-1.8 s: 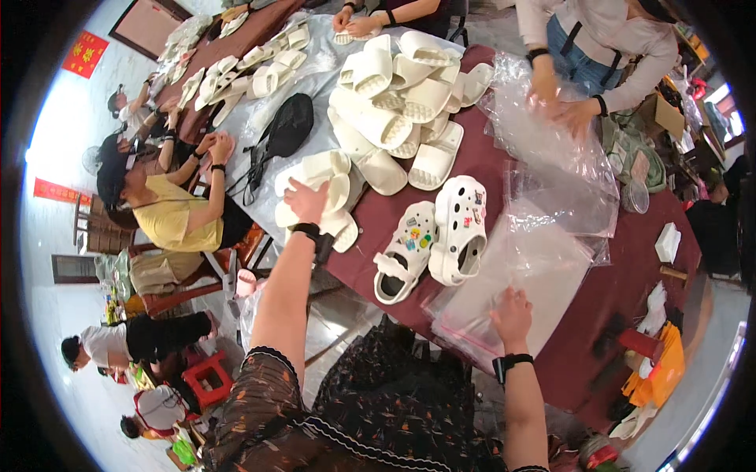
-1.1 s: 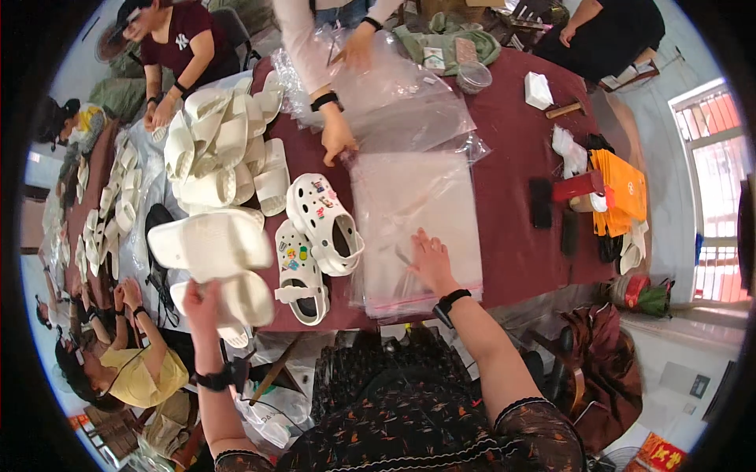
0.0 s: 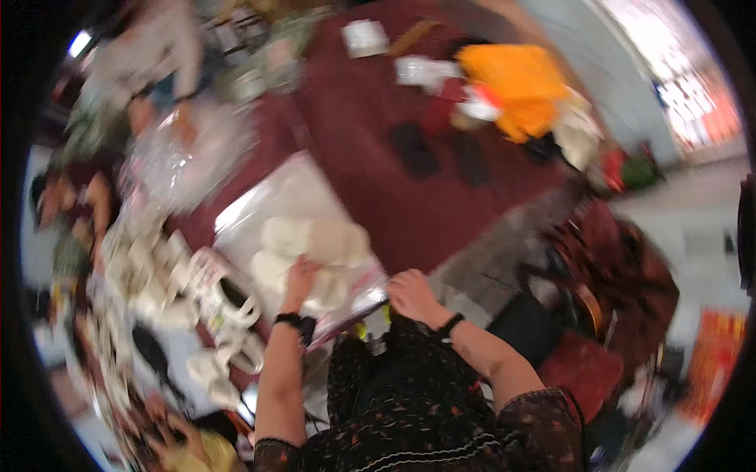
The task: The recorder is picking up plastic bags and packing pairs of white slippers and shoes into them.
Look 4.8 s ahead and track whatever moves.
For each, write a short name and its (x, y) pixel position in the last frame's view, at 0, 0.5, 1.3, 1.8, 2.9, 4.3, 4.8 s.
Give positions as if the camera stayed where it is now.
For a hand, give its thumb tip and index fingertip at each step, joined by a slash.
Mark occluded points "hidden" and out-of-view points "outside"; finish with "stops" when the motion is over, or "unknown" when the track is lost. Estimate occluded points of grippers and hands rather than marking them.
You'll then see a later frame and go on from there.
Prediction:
green woven sack: hidden hidden hidden hidden (372, 448) outside (340, 457)
left hand: (303, 273)/(303, 267) (293, 288)/(286, 278) (366, 422)/(355, 417) (381, 447)/(375, 446) outside outside (358, 465)/(336, 464)
right hand: (383, 298)/(378, 293) (448, 329)/(445, 324) (432, 316)/(434, 309) (387, 270)/(391, 266) (388, 395)/(370, 380) (337, 426)/(336, 426) (285, 452)/(285, 454)

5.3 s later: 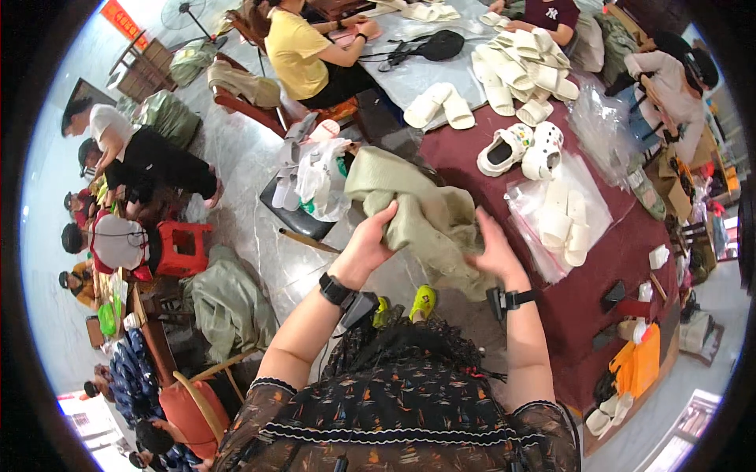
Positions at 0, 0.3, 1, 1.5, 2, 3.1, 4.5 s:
green woven sack: (423, 218) (409, 226) (433, 197) (435, 212) (389, 214) (411, 218) (351, 212)
left hand: (394, 202)/(406, 201) (381, 187)/(385, 172) (413, 214)/(393, 183) (328, 176)/(323, 170) (265, 256)/(264, 248) (268, 285)/(271, 275) (286, 262)/(281, 251)
right hand: (465, 245)/(472, 213) (449, 206)/(433, 206) (461, 90)/(436, 101) (510, 168)/(516, 109) (477, 127)/(459, 111) (522, 89)/(516, 80) (390, 174)/(394, 171)

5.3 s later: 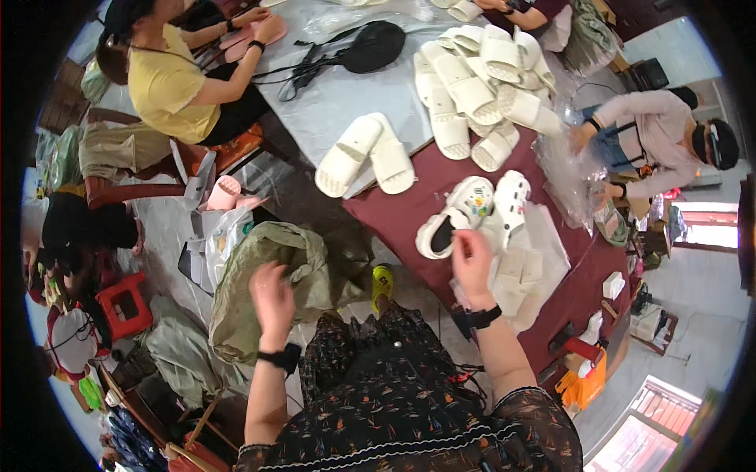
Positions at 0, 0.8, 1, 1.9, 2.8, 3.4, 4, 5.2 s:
white clog with colorful charms: (454, 218) (419, 267) (328, 324) (219, 385) (209, 383) (195, 400) (177, 350) (203, 321)
white clog with dark and red charms: (509, 206) (497, 228) (425, 235) (250, 247) (254, 249) (237, 243) stops
left hand: (285, 287)/(281, 269) (420, 282)/(424, 267) (321, 346)/(315, 332) (234, 408)/(223, 401) (226, 397)/(217, 388) (210, 413)/(203, 411) (194, 362)/(187, 350) (223, 330)/(230, 330)
right hand: (457, 240)/(458, 235) (514, 238)/(518, 223) (461, 240)/(463, 225) (275, 247)/(269, 240) (285, 235)/(281, 226) (271, 254)/(272, 251) (190, 320)/(196, 341) (386, 354)/(394, 349)

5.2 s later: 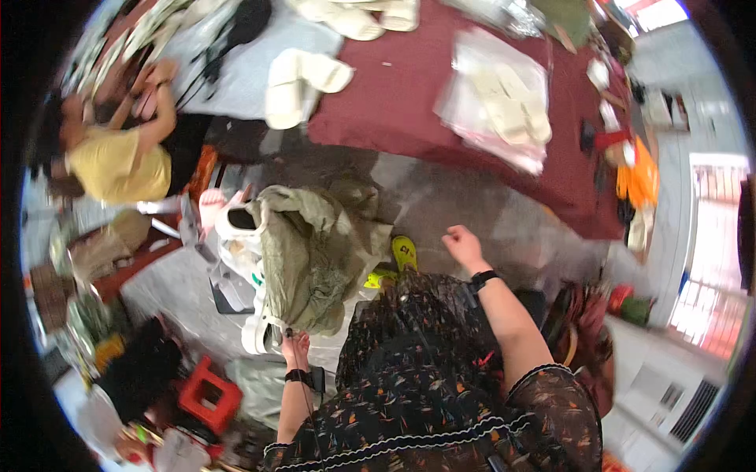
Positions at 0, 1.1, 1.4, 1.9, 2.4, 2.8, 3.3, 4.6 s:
white clog with colorful charms: (262, 333) (266, 331) (266, 331) (266, 331) (266, 331) (266, 331) (270, 331) (282, 307)
chair with red back and black seat: hidden (501, 372) (505, 372) (515, 357) (488, 293) (489, 280) (483, 278) (483, 278)
left hand: (287, 331)/(294, 328) (442, 337)/(435, 338) (474, 403)/(464, 397) (476, 372)/(479, 371) (451, 311)/(452, 314) (344, 328)/(348, 328) (291, 329)/(291, 320) (296, 308)/(303, 299)
right hand: (443, 240)/(447, 233) (523, 433)/(516, 425) (521, 430)/(524, 422) (533, 404)/(541, 394) (518, 351)/(525, 338) (524, 343)/(525, 337) (345, 226)/(342, 209) (370, 235)/(367, 219)

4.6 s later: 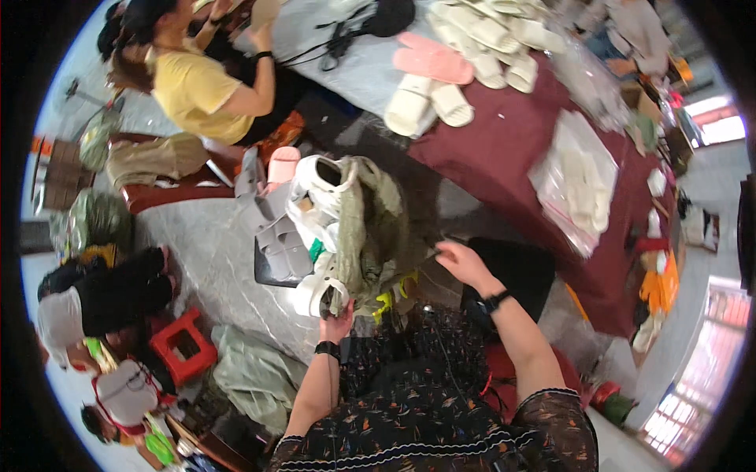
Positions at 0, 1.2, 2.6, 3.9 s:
left hand: (328, 300)/(338, 295) (429, 256)/(423, 249) (419, 265)/(416, 254) (476, 217)/(465, 217)
right hand: (443, 260)/(444, 244) (521, 411)/(541, 417) (561, 285)/(555, 289) (543, 261)/(545, 256)

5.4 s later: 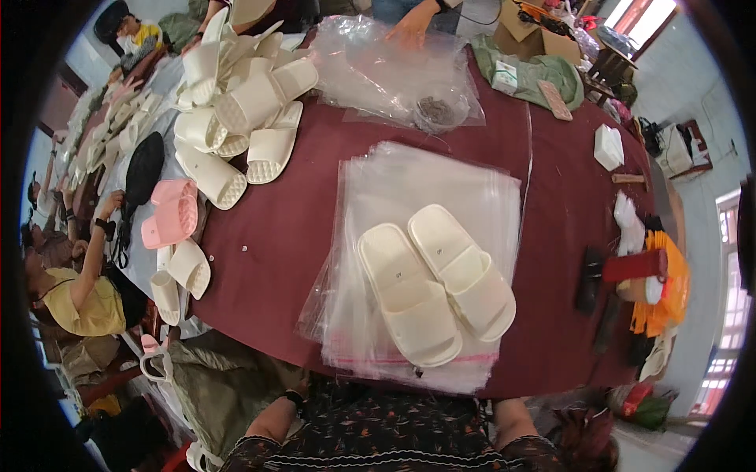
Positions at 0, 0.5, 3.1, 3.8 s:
left hand: (328, 374)/(330, 372) (312, 375)/(313, 370) (274, 405)/(268, 380) (391, 335)/(382, 300)
right hand: (479, 360)/(482, 354) (470, 340)/(473, 327) (488, 368)/(486, 363) (438, 316)/(441, 275)

